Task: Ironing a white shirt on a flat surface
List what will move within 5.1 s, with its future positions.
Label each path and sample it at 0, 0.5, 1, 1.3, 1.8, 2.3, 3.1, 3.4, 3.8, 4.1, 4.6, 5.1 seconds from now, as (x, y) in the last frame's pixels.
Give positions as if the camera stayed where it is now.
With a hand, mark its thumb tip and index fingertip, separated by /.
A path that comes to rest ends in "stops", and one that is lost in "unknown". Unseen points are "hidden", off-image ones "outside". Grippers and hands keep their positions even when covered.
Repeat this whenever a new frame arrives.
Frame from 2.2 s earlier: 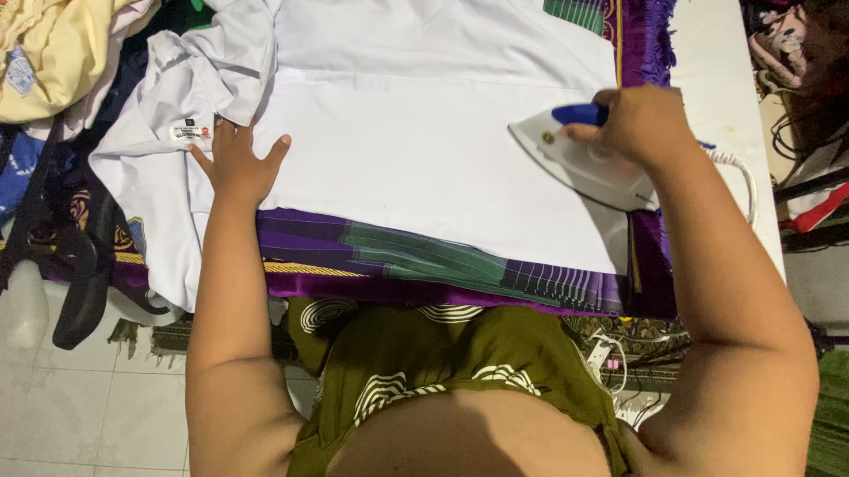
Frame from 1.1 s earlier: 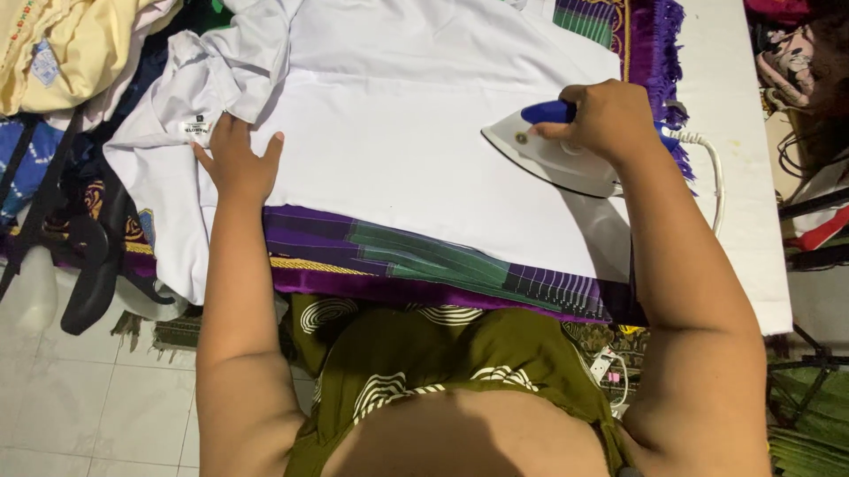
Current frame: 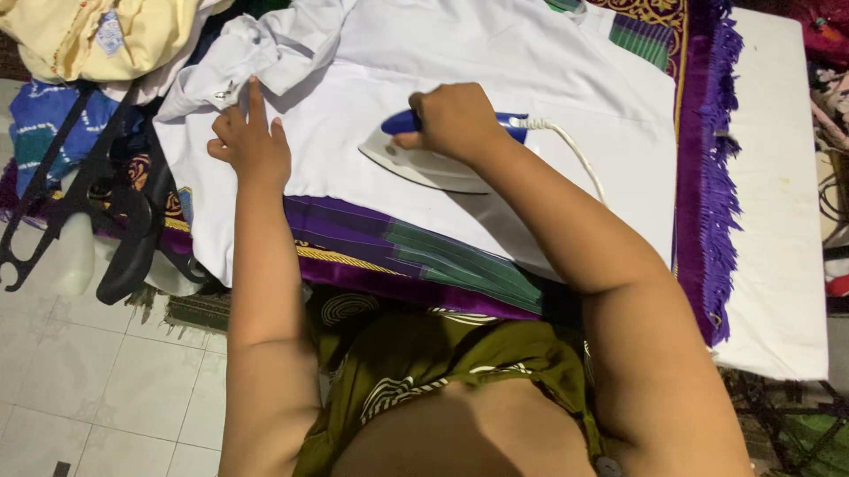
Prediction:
white and blue iron: (431, 150) (408, 89) (399, 137) (420, 177) (544, 232) (635, 258) (411, 163) (341, 155) (358, 96) (360, 109) (407, 113) (534, 136)
white collared shirt: (424, 113) (419, 148) (434, 179) (423, 99) (430, 137) (431, 139) (434, 83) (460, 126) (490, 118) (493, 115) (503, 89) (418, 128)
left hand: (278, 126)/(253, 82) (282, 124)/(248, 79) (277, 124)/(245, 82) (278, 122)/(248, 87) (278, 121)/(253, 98) (277, 123)/(253, 97) (218, 127)/(187, 62) (213, 132)/(174, 71) (266, 132)/(175, 72) (245, 135)/(177, 75) stops
right hand: (392, 147)/(426, 119) (367, 66)/(399, 45) (364, 140)/(387, 110) (388, 194)/(405, 160) (528, 257)/(526, 211) (628, 282)/(636, 230) (386, 165)/(381, 118) (312, 164)/(306, 122) (315, 71)/(328, 43) (324, 96)/(330, 65) (375, 91)/(392, 65) (505, 108)/(528, 74)

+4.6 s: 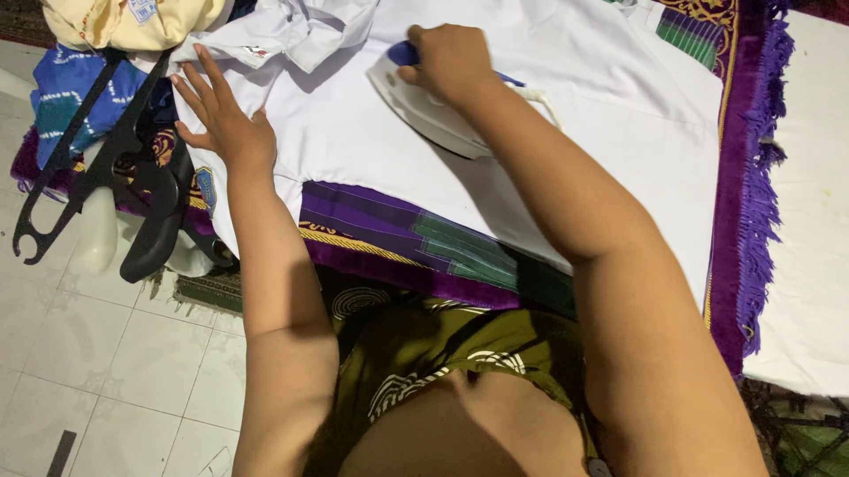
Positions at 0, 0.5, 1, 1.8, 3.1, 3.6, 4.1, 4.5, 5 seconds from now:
white and blue iron: (431, 99) (569, 130) (686, 181) (780, 236) (830, 114) outside stops
white collared shirt: (531, 80) (439, 116) (455, 122) (469, 126) (452, 125) (453, 119) (487, 121) (510, 134) (553, 173)
left hand: (261, 116)/(195, 48) (262, 112)/(194, 48) (266, 113)/(197, 48) (265, 118)/(197, 56) (244, 122)/(178, 68) (255, 118)/(192, 69) unknown
right hand: (399, 75)/(418, 48) (533, 99)/(560, 64) (656, 152)/(699, 126) (758, 212)/(804, 193) (842, 49)/outside (699, 260)/(710, 221) (660, 273)/(649, 255) (814, 273)/(800, 269) (830, 335)/(847, 305)

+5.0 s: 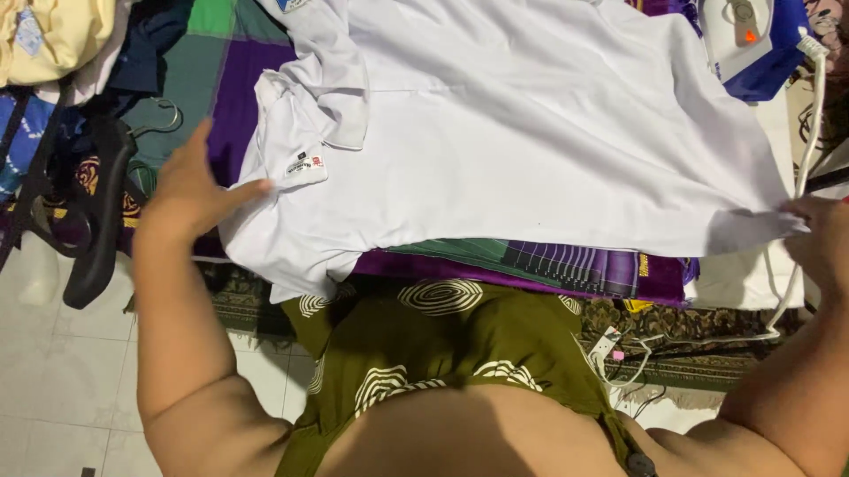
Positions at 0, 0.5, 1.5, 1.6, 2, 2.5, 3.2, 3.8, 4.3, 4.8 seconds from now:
white collared shirt: (491, 139) (489, 129) (496, 53) (502, 48) (508, 74) (495, 107) (471, 110) (464, 105) (486, 85) (496, 81)
left hand: (271, 196)/(204, 121) (317, 148)/(278, 104) outside (337, 8)/outside (315, 107)/(309, 77) (260, 44)/(246, 38) (281, 186)/(270, 184) (264, 189)/(251, 175) (413, 133)/(412, 93) (345, 44)/(295, 2)
right hand: (777, 246)/(790, 212) (578, 106)/(585, 66) unknown

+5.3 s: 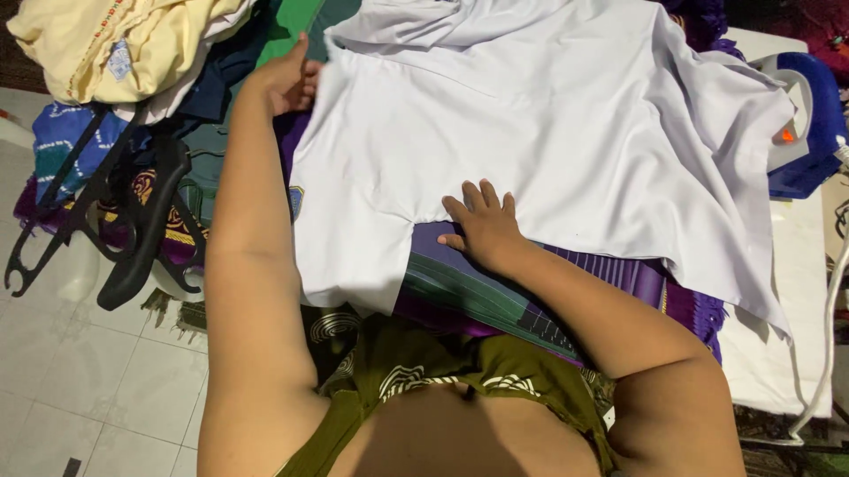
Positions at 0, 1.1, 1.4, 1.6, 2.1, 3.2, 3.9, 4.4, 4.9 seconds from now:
white and blue iron: (803, 126) (803, 126) (803, 126) (803, 126) (803, 126) (803, 126) (803, 126) (701, 131) (588, 136)
white collared shirt: (531, 139) (540, 135) (542, 133) (542, 138) (543, 144) (500, 160) (506, 150) (475, 161) (475, 161)
left hand: (305, 34)/(316, 71) (312, 84)/(320, 77) (320, 57)/(329, 63) (316, 91)/(311, 82) (313, 107)/(281, 124) (330, 165)/(296, 110) (351, 167)/(326, 112) (347, 173)/(318, 110) (353, 178)/(324, 111)
right hand: (441, 242)/(446, 200) (443, 245)/(449, 201) (443, 246)/(449, 202) (443, 246)/(449, 202) (451, 234)/(449, 205) (523, 226)/(510, 189) (679, 140)/(691, 104) unknown

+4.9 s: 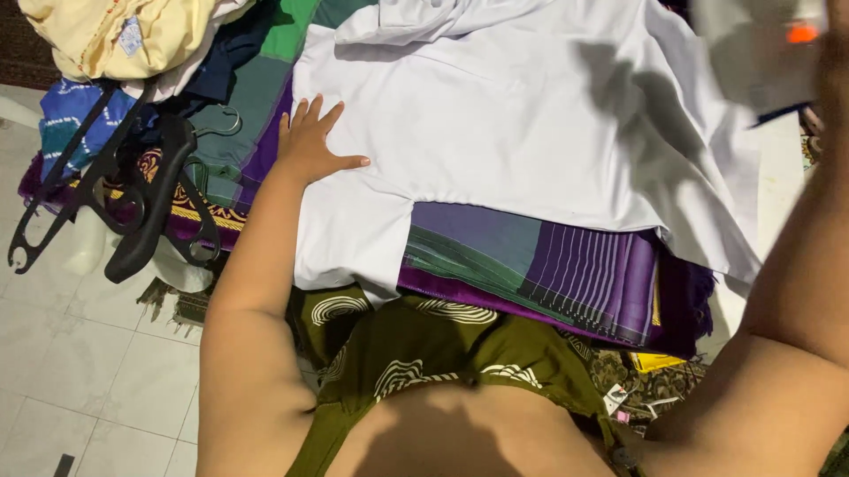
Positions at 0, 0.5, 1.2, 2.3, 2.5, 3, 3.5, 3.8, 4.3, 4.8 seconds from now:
white and blue iron: (597, 113) (499, 119) (412, 97) (424, 91) (464, 104) (488, 113) (487, 112) (490, 115) (493, 109) (497, 128)
white collared shirt: (511, 126) (511, 126) (515, 122) (509, 110) (506, 150) (574, 101) (569, 91) (563, 86) (577, 95) (568, 153)
left hand: (367, 170)/(339, 104) (360, 162)/(331, 110) (301, 119)/(280, 99) (318, 131)/(306, 101) (314, 104)/(294, 80) (348, 92)/(342, 72) (370, 122)/(362, 81) (390, 133)/(386, 101) (376, 98)/(366, 71) (386, 39)/(395, 58)

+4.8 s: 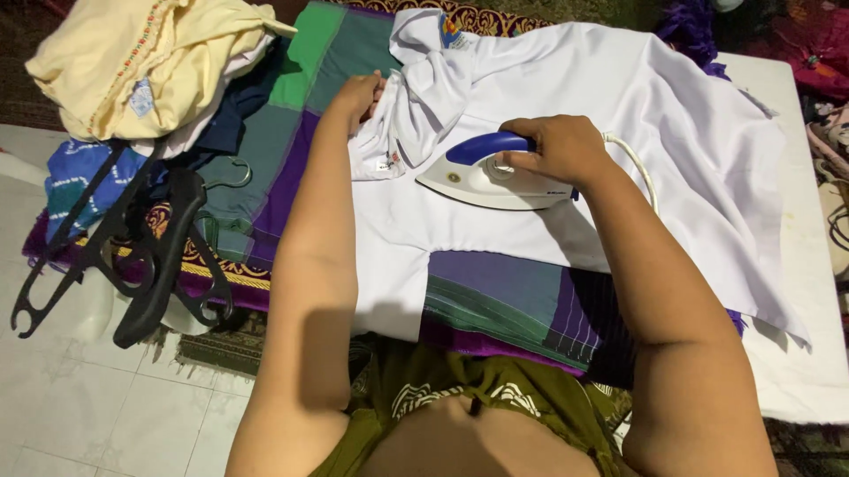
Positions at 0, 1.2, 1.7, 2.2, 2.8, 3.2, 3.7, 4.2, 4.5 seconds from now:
white collared shirt: (570, 199) (601, 162) (599, 152) (607, 139) (573, 125) (572, 125) (569, 124) (582, 120) (587, 118)
left hand: (381, 74)/(390, 92) (403, 87)/(398, 79) (396, 82)/(406, 78) (394, 86)/(404, 77) (393, 89)/(401, 72) (398, 90)/(402, 73) (402, 100)/(406, 85) (403, 113)/(405, 81) (397, 122)/(399, 94)
right hand: (500, 161)/(503, 133) (420, 85)/(429, 52) (444, 80)/(444, 70) (473, 60)/(471, 53) (433, 154)/(408, 124) (437, 161)/(392, 126) (413, 125)/(412, 123) (445, 130)/(439, 135) (434, 121)/(431, 122)

